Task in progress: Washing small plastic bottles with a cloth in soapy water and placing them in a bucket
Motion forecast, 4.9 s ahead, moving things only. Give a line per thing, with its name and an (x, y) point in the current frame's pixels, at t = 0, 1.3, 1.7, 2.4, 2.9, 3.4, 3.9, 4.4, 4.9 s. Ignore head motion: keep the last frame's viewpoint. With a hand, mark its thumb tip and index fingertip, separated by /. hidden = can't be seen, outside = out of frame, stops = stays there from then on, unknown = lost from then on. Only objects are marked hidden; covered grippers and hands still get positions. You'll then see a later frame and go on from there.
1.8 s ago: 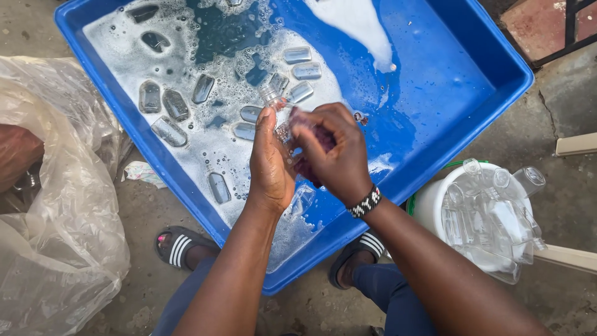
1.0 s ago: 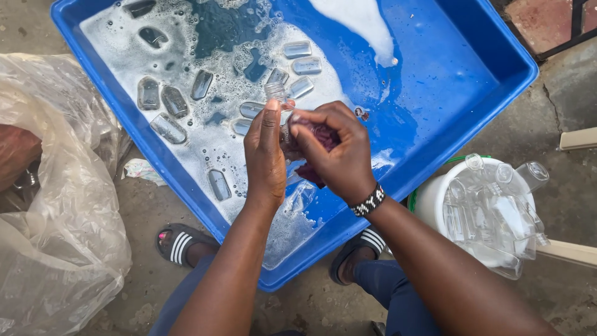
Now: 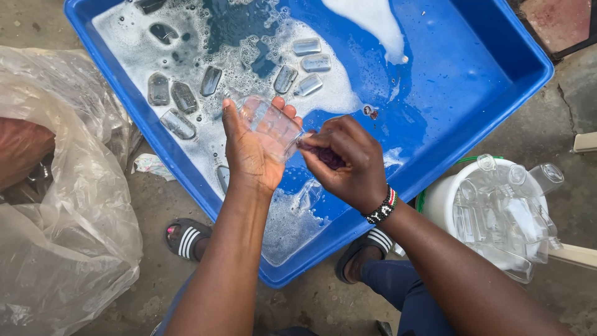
small clear plastic bottle: (269, 126) (285, 137) (293, 116) (269, 120) (273, 118) (313, 132) (318, 126) (318, 147) (323, 160)
maroon cloth: (326, 156) (309, 129) (305, 136) (291, 159) (351, 122) (361, 114) (369, 114) (341, 125) (338, 136)
left hand: (226, 98)/(259, 103) (270, 113)/(292, 110) (265, 108)/(294, 110) (240, 97)/(259, 98) (234, 92)/(265, 91) (293, 103)/(310, 94) (334, 142)/(327, 106) (343, 166)/(337, 138) (338, 180)/(339, 161)
right hand: (303, 146)/(305, 140) (289, 137)/(307, 105) (290, 144)/(299, 117) (275, 166)/(269, 153) (333, 110)/(331, 104) (341, 102)/(341, 92) (361, 90)/(356, 84) (321, 124)/(318, 99) (318, 128)/(322, 128)

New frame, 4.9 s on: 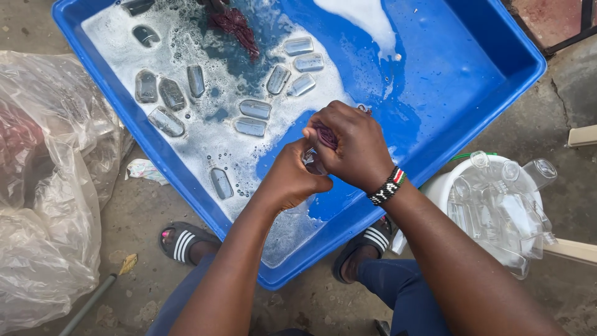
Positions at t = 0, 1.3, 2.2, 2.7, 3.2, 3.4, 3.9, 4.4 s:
small clear plastic bottle: (312, 161) (295, 130) (315, 155) (305, 140) (302, 147) (308, 151) (267, 132) (261, 132)
maroon cloth: (326, 136) (309, 134) (334, 126) (337, 155) (338, 128) (326, 138) (313, 158) (306, 168)
left hand: (328, 180)/(329, 161) (301, 148)/(300, 140) (301, 148)/(307, 139) (303, 152)/(304, 127) (324, 137)/(315, 130) (303, 119)/(316, 126) (237, 100)/(258, 106) (223, 105)/(249, 105)
right hand: (305, 129)/(309, 128) (288, 140)/(311, 111) (317, 121)/(323, 137) (332, 112)/(315, 124) (344, 99)/(329, 106) (330, 116)/(322, 116) (297, 163)/(294, 146) (285, 164)/(292, 153)

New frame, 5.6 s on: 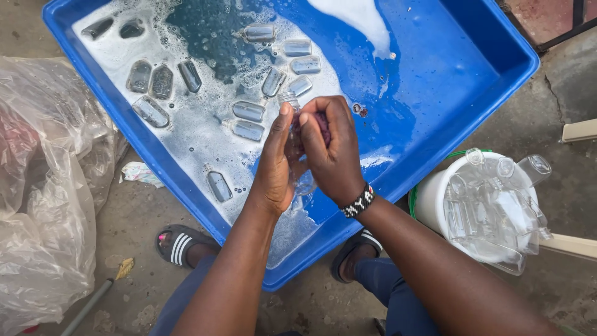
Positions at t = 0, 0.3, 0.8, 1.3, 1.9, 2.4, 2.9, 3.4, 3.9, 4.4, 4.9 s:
small clear plastic bottle: (294, 135) (294, 132) (294, 140) (304, 148) (290, 124) (315, 123) (277, 215) (272, 245) (264, 211) (310, 117) (335, 127)
maroon cloth: (315, 129) (310, 113) (313, 145) (314, 153) (258, 125) (246, 116) (352, 145) (321, 137) (293, 130) (266, 123) (282, 135)
left hand: (286, 112)/(314, 105) (305, 129)/(313, 102) (286, 131)/(307, 88) (307, 118)/(300, 113) (309, 118)/(249, 117) (257, 131)/(229, 106) (349, 163)/(333, 124) (396, 179)/(382, 150) (359, 165)/(346, 141) (285, 138)/(247, 111) (294, 142)/(272, 124)
right hand: (306, 115)/(304, 111) (319, 101)/(316, 103) (319, 103)/(302, 121) (309, 107)/(291, 124) (298, 142)/(290, 111) (316, 126)/(319, 112) (270, 220)/(274, 204) (270, 240)/(272, 225) (262, 221)/(264, 207) (309, 133)/(306, 106) (335, 140)/(349, 103)

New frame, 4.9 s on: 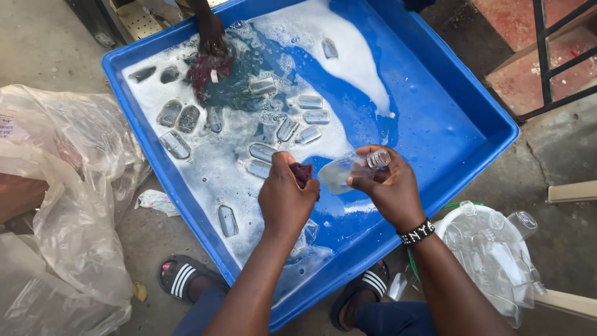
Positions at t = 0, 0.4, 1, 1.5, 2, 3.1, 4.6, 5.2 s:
small clear plastic bottle: (347, 172) (365, 153) (323, 155) (314, 160) (302, 158) (274, 145) (283, 156) (270, 150)
maroon cloth: (301, 175) (292, 181) (313, 194) (285, 169) (291, 194) (300, 181) (331, 178) (335, 174)
left hand: (310, 181)/(293, 165) (292, 164)/(275, 173) (311, 155)/(309, 158) (322, 160)/(305, 159) (302, 151)/(289, 159) (313, 148)/(302, 144) (327, 160)/(318, 157) (303, 156)/(300, 148)
right hand: (347, 182)/(359, 153) (361, 157)/(377, 134) (339, 156)/(345, 139) (356, 154)/(350, 160) (362, 137)/(348, 138) (324, 160)/(316, 150) (336, 147)/(334, 152) (346, 138)/(345, 148)

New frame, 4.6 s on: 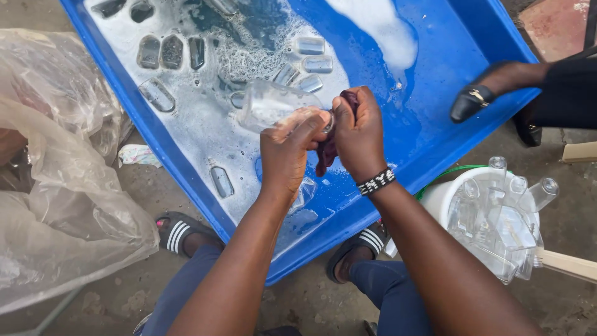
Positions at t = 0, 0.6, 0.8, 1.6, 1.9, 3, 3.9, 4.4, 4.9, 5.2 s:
small clear plastic bottle: (278, 108) (262, 100) (257, 100) (264, 101) (255, 104) (261, 110) (262, 111) (247, 104) (254, 104) (251, 99)
maroon cloth: (336, 135) (340, 130) (349, 126) (343, 135) (322, 151) (329, 136) (332, 132) (323, 137) (318, 150) (317, 146)
left hand: (331, 114)/(320, 110) (302, 108)/(298, 98) (299, 106)/(292, 98) (308, 110)/(298, 102) (300, 102)/(289, 96) (306, 107)/(292, 93) (311, 104)/(295, 92) (287, 95)/(282, 88) (291, 98)/(291, 102) (291, 94)/(289, 97)
right hand: (343, 97)/(341, 104) (356, 86)/(353, 98) (354, 84)/(342, 88) (359, 88)/(327, 99) (305, 115)/(311, 106) (323, 106)/(328, 106) (321, 103)/(325, 104) (311, 112)/(314, 112) (325, 109)/(322, 105) (315, 114)/(313, 101)

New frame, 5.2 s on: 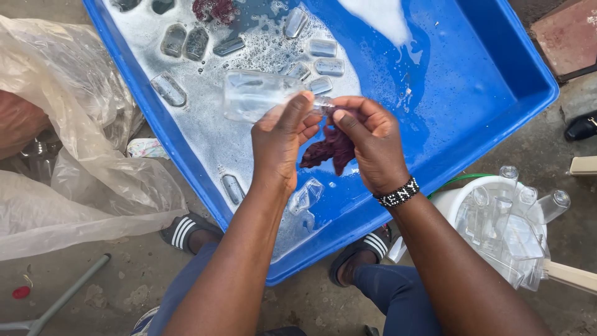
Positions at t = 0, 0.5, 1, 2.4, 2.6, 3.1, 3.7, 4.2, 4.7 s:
small clear plastic bottle: (269, 98) (267, 91) (276, 84) (336, 122) (337, 124) (323, 115) (280, 94) (285, 89) (307, 95)
maroon cloth: (333, 147) (330, 141) (346, 162) (368, 136) (374, 127) (347, 134) (327, 152) (336, 147) (340, 152)
left hand: (309, 94)/(305, 97) (308, 93)/(304, 93) (324, 99)/(317, 87) (332, 105)/(336, 118) (327, 96)/(346, 118) (295, 92)/(333, 111) (236, 83)/(296, 90) (238, 79)/(301, 80) (267, 80)/(316, 88)
right hand: (333, 115)/(331, 102) (322, 127)/(329, 106) (351, 117)/(338, 115) (375, 89)/(364, 79) (382, 88)/(371, 76) (349, 104)/(345, 92) (310, 142)/(308, 137) (325, 129)/(332, 127) (329, 124)/(335, 110)

